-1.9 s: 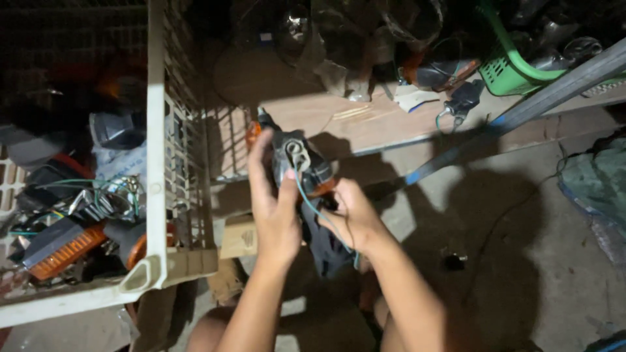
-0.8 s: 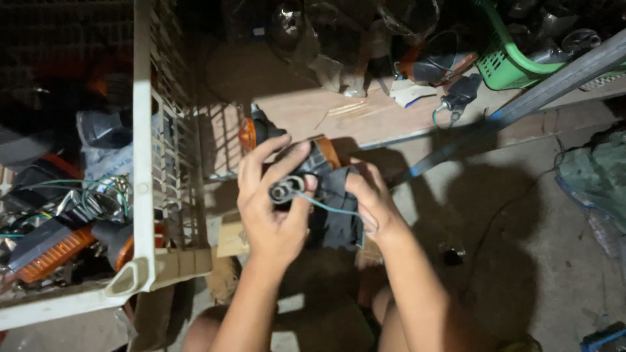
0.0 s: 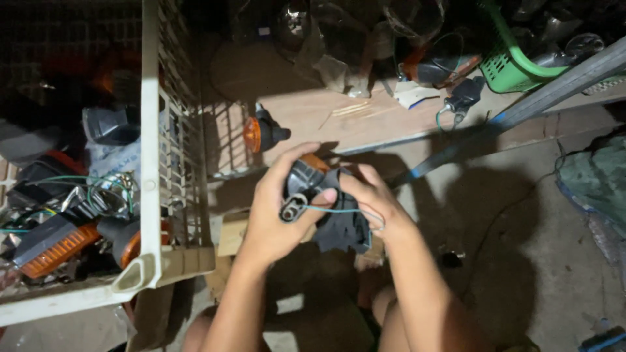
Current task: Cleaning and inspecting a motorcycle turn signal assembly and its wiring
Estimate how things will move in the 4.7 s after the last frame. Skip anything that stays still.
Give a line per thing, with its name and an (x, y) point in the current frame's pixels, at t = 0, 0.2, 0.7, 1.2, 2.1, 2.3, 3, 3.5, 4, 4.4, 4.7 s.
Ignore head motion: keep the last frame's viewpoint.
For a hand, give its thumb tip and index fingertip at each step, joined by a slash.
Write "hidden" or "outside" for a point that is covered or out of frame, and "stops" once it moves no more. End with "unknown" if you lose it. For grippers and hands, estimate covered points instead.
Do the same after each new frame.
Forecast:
black turn signal with rectangular amber lens and green wire: (306, 181) (301, 176) (298, 180) (308, 175) (331, 183) (333, 187) (329, 182) (344, 179) (333, 180) (317, 176) (314, 179)
dark gray cleaning cloth: (341, 217) (348, 203) (432, 171) (334, 215) (342, 227) (343, 229) (335, 226) (352, 219) (355, 214) (344, 224) (337, 212)
left hand: (337, 199)/(317, 147) (326, 178)/(302, 144) (313, 171)/(292, 149) (350, 208)/(295, 135) (331, 225)/(333, 161) (334, 220)/(337, 158) (319, 215)/(328, 151) (341, 207)/(343, 148) (326, 213)/(327, 150) (331, 207)/(309, 148) (336, 205)/(312, 153)
right hand: (336, 198)/(328, 169) (342, 149)/(340, 141) (486, 158)/(483, 142) (323, 208)/(328, 180) (356, 176)/(357, 166) (353, 174)/(354, 164) (346, 181)/(347, 167) (361, 179)/(354, 177) (360, 210)/(357, 191) (351, 218)/(352, 198) (325, 203)/(334, 200)

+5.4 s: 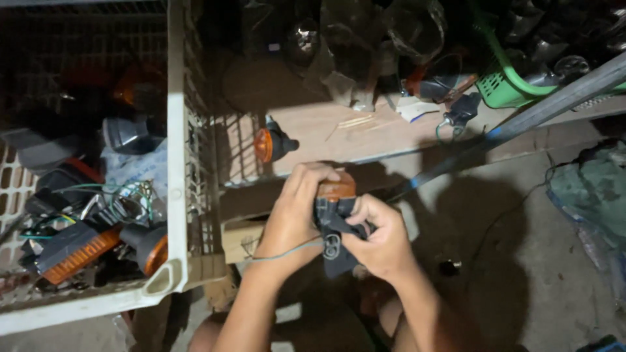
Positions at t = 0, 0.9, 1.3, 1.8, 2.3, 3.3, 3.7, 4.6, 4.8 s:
black turn signal with rectangular amber lens and green wire: (335, 201) (333, 199) (336, 197) (329, 192) (331, 197) (338, 185) (340, 184) (331, 191) (329, 193)
dark gray cleaning cloth: (343, 244) (350, 229) (360, 230) (373, 222) (353, 231) (362, 243) (361, 250) (346, 242) (352, 233)
left hand: (341, 224)/(337, 177) (326, 223)/(333, 177) (350, 220)/(334, 174) (349, 223)/(324, 164) (350, 224)/(328, 172) (359, 196)/(330, 169) (375, 207)/(329, 164) (342, 211)/(328, 170) (341, 212)/(324, 174)
right hand: (340, 232)/(351, 227) (340, 225)/(348, 222) (361, 194)/(378, 196) (372, 196)/(381, 192) (342, 219)/(346, 216) (356, 214)/(361, 209) (364, 209)/(368, 204) (346, 221)/(348, 216) (343, 219)/(344, 217)

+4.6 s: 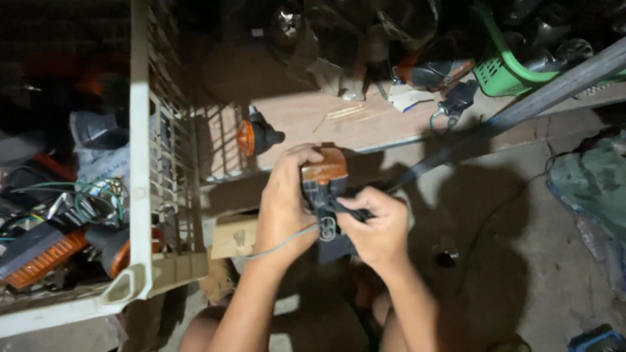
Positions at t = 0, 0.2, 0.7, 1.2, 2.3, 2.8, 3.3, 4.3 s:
dark gray cleaning cloth: (341, 233) (348, 223) (337, 229) (341, 229) (340, 222) (343, 218) (344, 231) (351, 220)
left hand: (336, 201)/(319, 159) (335, 202)/(316, 162) (326, 201)/(314, 163) (333, 205)/(312, 159) (338, 207)/(309, 154) (346, 205)/(314, 154) (344, 207)/(319, 158) (345, 213)/(328, 164)

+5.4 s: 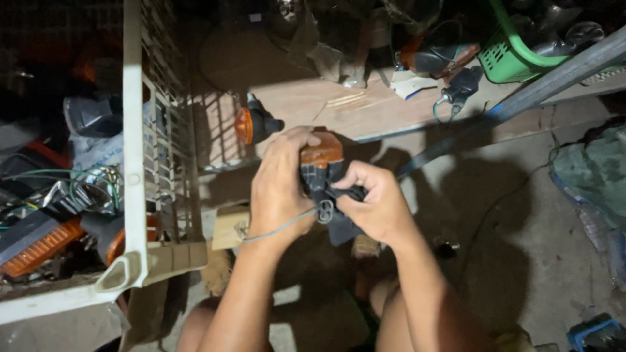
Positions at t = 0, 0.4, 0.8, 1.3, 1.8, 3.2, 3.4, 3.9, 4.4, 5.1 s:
black turn signal with rectangular amber lens and green wire: (321, 164) (320, 163) (321, 162) (310, 156) (313, 156) (314, 156) (320, 156) (314, 154) stops
dark gray cleaning cloth: (344, 215) (344, 213) (342, 212) (337, 206) (339, 212) (337, 212) (338, 209) (340, 197) (339, 213) (333, 211)
left hand: (321, 177)/(316, 142) (316, 177)/(315, 143) (318, 177)/(316, 141) (305, 170)/(306, 135) (313, 171)/(307, 130) (310, 174)/(309, 133) (309, 175)/(316, 132) (310, 171)/(308, 131) (315, 173)/(308, 131) (309, 173)/(308, 131)
right hand: (337, 202)/(333, 191) (339, 200)/(333, 190) (337, 198)/(331, 190) (330, 192)/(324, 184) (334, 192)/(329, 183) (332, 190)/(329, 180) (329, 188)/(325, 178) (335, 189)/(330, 182) (334, 190)/(328, 181) (332, 184)/(329, 176)

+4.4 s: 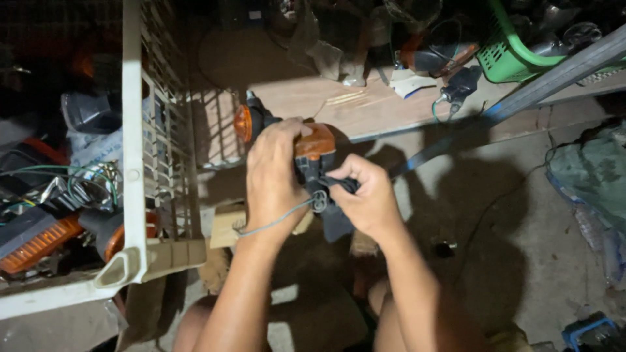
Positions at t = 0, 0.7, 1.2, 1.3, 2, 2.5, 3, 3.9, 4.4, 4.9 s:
black turn signal with rectangular amber lens and green wire: (314, 154) (312, 155) (308, 155) (308, 154) (303, 154) (302, 155) (312, 159) (301, 154) (308, 156) (293, 153)
left hand: (314, 172)/(306, 130) (307, 172)/(306, 130) (314, 168)/(303, 130) (312, 166)/(302, 130) (312, 170)/(292, 127) (314, 173)/(290, 130) (341, 189)/(303, 133) (334, 183)/(291, 127) (320, 179)/(297, 130) (312, 169)/(277, 128)
right hand: (333, 189)/(327, 180) (331, 183)/(327, 176) (330, 193)/(325, 183) (331, 194)/(325, 184) (334, 187)/(334, 183) (338, 185)/(339, 183) (335, 182)/(342, 180) (329, 187)/(335, 181) (333, 182)/(337, 178) (326, 185)/(332, 181)

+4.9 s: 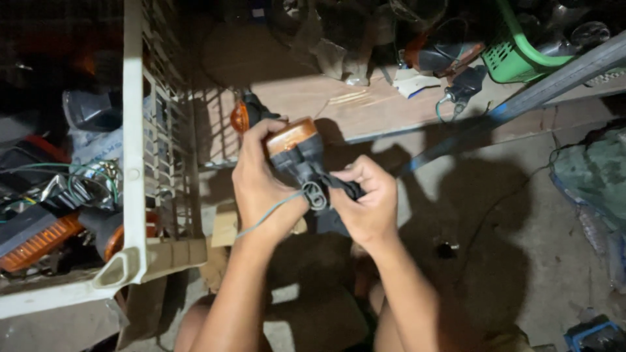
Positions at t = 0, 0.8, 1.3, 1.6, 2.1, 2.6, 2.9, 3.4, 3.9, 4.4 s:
black turn signal with rectangular amber lens and green wire: (296, 153) (308, 158) (295, 148) (313, 158) (299, 151) (303, 155) (296, 151) (307, 157) (301, 154) (317, 163)
dark gray cleaning cloth: (335, 205) (340, 202) (337, 206) (345, 199) (331, 209) (337, 202) (335, 204) (343, 199) (350, 213) (342, 206)
left hand: (315, 169)/(281, 127) (327, 176)/(295, 134) (315, 164)/(280, 122) (329, 177)/(298, 134) (320, 165)/(283, 125) (320, 173)/(287, 128) (318, 168)/(280, 125) (327, 178)/(294, 132) (330, 176)/(288, 127) (333, 196)/(310, 142)
right hand: (329, 184)/(335, 181) (339, 178)/(345, 176) (330, 180)/(334, 176) (341, 174)/(347, 172) (330, 177)/(335, 175) (329, 176)/(335, 175) (325, 180)/(330, 178) (337, 173)/(345, 173) (350, 171)/(358, 169) (333, 193)/(341, 187)

